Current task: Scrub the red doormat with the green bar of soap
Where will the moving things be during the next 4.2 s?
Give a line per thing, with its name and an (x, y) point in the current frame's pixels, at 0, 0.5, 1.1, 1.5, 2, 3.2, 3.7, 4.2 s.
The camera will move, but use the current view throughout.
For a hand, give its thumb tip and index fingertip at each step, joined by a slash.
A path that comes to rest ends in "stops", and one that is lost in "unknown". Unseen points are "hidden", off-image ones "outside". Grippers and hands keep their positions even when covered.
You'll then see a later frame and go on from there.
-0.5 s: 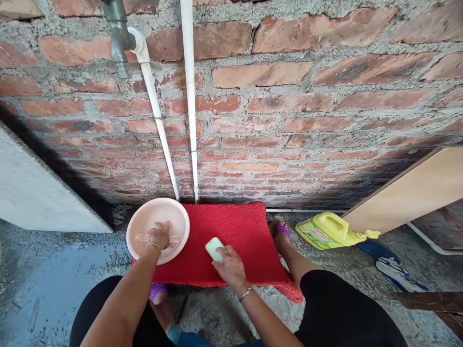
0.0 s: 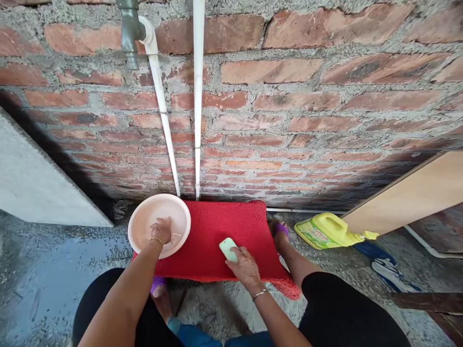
pale green soap-shaped scrubber: (237, 249) (259, 251) (222, 261) (273, 264) (219, 263) (287, 257) (200, 240) (257, 237)
left hand: (169, 240)/(168, 218) (170, 238)/(172, 226) (175, 235)/(179, 235) stops

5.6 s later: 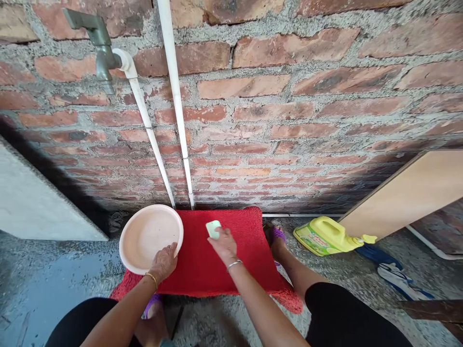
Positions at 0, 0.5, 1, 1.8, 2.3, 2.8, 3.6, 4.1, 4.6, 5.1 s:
pale green soap-shaped scrubber: (215, 230) (222, 226) (231, 222) (208, 220) (195, 219) (218, 212) (203, 231) (226, 234) (216, 253) (210, 260)
right hand: (211, 239)/(214, 231) (215, 233)/(218, 227) (218, 229)/(223, 222) unknown

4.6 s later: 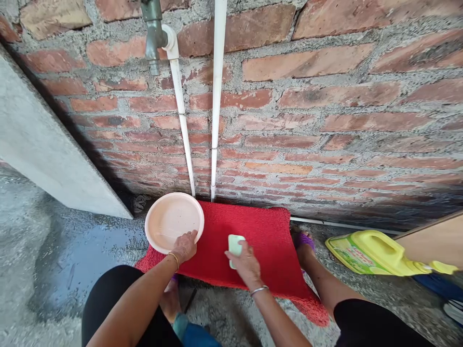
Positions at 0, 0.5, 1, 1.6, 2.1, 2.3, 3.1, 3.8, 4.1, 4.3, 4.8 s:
pale green soap-shaped scrubber: (237, 249) (230, 254) (291, 269) (238, 272) (265, 262) (222, 258) (291, 265) (229, 237) (305, 261) (261, 244) (222, 226)
right hand: (229, 251)/(237, 243) (223, 260)/(228, 246) (280, 261)/(295, 258) (235, 285)/(235, 264) (251, 260)/(262, 254) (218, 267)/(220, 253) (276, 258)/(286, 256) (227, 248)/(228, 235) (290, 253)/(302, 254) (253, 244)/(262, 239) (218, 234)/(221, 224)

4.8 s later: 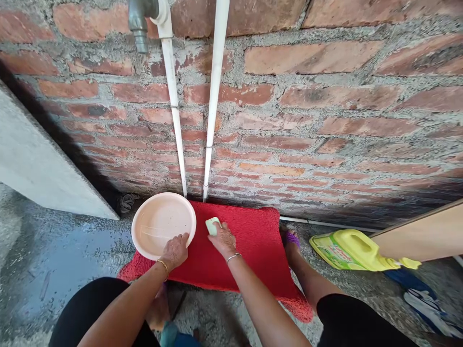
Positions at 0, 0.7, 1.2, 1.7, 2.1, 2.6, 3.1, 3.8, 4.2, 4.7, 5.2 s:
pale green soap-shaped scrubber: (214, 227) (234, 226) (226, 217) (254, 222) (199, 210) (282, 224) (200, 206) (274, 218) (208, 216) (232, 220) (243, 235)
right hand: (210, 236)/(212, 225) (227, 227)/(234, 222) (224, 226)/(225, 216) (245, 221)/(252, 218) (197, 219)/(197, 211) (271, 222)/(281, 221) (198, 215)/(199, 207) (264, 217)/(272, 215) (204, 222)/(207, 215) (229, 226)/(232, 219) (235, 236)/(244, 232)

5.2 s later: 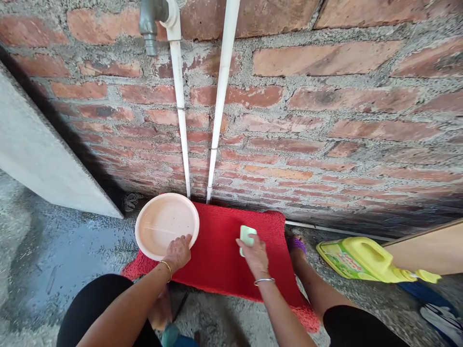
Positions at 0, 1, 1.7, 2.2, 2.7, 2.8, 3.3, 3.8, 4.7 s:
pale green soap-shaped scrubber: (247, 239) (212, 244) (218, 250) (217, 265) (249, 275) (220, 282) (250, 297) (222, 314) (243, 277)
right hand: (239, 239)/(248, 236) (204, 246)/(210, 244) (218, 250)/(215, 249) (218, 265)/(218, 262) (243, 277)/(240, 261) (225, 282)/(221, 260) (255, 298)/(252, 292) (233, 316)/(225, 307) (249, 278)/(244, 271)

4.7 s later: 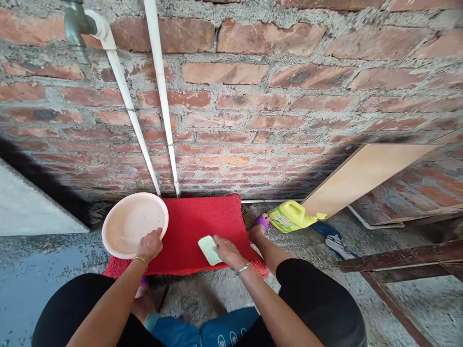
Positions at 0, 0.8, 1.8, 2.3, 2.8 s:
pale green soap-shaped scrubber: (211, 250) (253, 238) (236, 224) (192, 223) (231, 218)
right hand: (214, 249)/(211, 245) (256, 231)/(254, 232) (237, 220)/(235, 224) (200, 216)/(202, 214) (225, 213)/(226, 216)

